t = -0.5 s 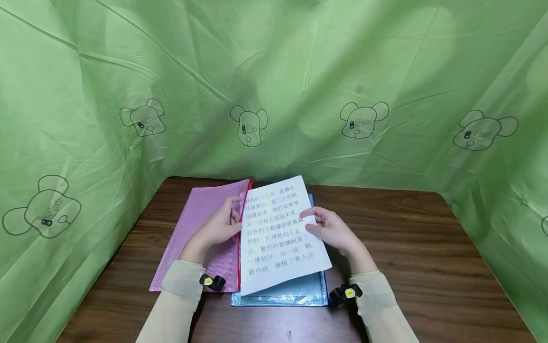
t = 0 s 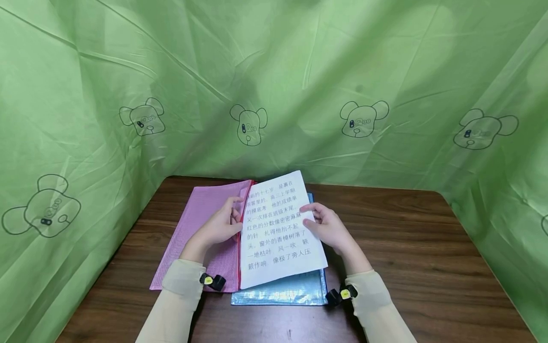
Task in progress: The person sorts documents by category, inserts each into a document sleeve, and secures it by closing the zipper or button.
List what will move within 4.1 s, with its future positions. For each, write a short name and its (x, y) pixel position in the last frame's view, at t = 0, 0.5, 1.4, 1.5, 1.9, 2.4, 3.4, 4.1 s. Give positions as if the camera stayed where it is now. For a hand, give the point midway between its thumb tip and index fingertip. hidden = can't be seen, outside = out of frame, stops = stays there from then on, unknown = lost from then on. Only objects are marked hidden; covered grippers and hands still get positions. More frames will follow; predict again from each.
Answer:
pink zippered document sleeve: (208, 236) (210, 237) (215, 232) (217, 233) (218, 233) (218, 233) (236, 238) (239, 238)
white sheet with Chinese text: (278, 229) (275, 226) (257, 226) (254, 227) (252, 228) (252, 229) (245, 235) (245, 237)
left hand: (241, 213) (242, 214) (247, 211) (248, 211) (249, 210) (247, 210) (266, 215) (269, 217)
right hand: (301, 217) (300, 215) (281, 218) (279, 219) (278, 220) (282, 222) (271, 226) (272, 227)

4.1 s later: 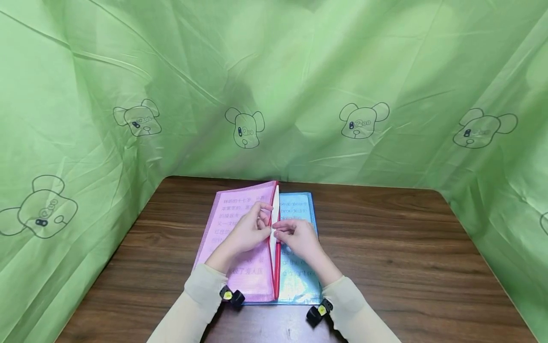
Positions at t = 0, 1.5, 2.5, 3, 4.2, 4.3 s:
left hand: (269, 221) (264, 218) (258, 184) (264, 190) (270, 194) (270, 191)
right hand: (273, 232) (288, 225) (297, 191) (291, 193) (286, 198) (286, 198)

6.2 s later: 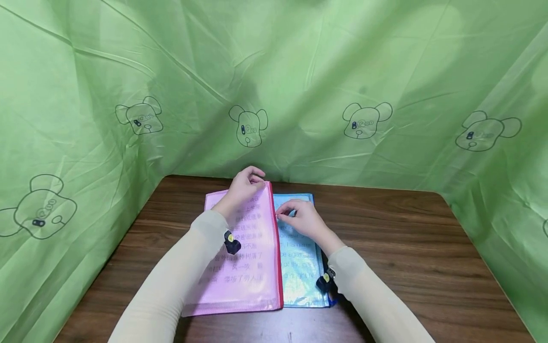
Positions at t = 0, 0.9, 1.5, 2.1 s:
pink zippered document sleeve: (237, 250) (230, 251) (223, 247) (222, 247)
white sheet with Chinese text: (240, 246) (232, 248) (224, 244) (223, 244)
left hand: (262, 179) (245, 176) (230, 171) (231, 172)
right hand: (276, 216) (275, 255) (281, 285) (278, 294)

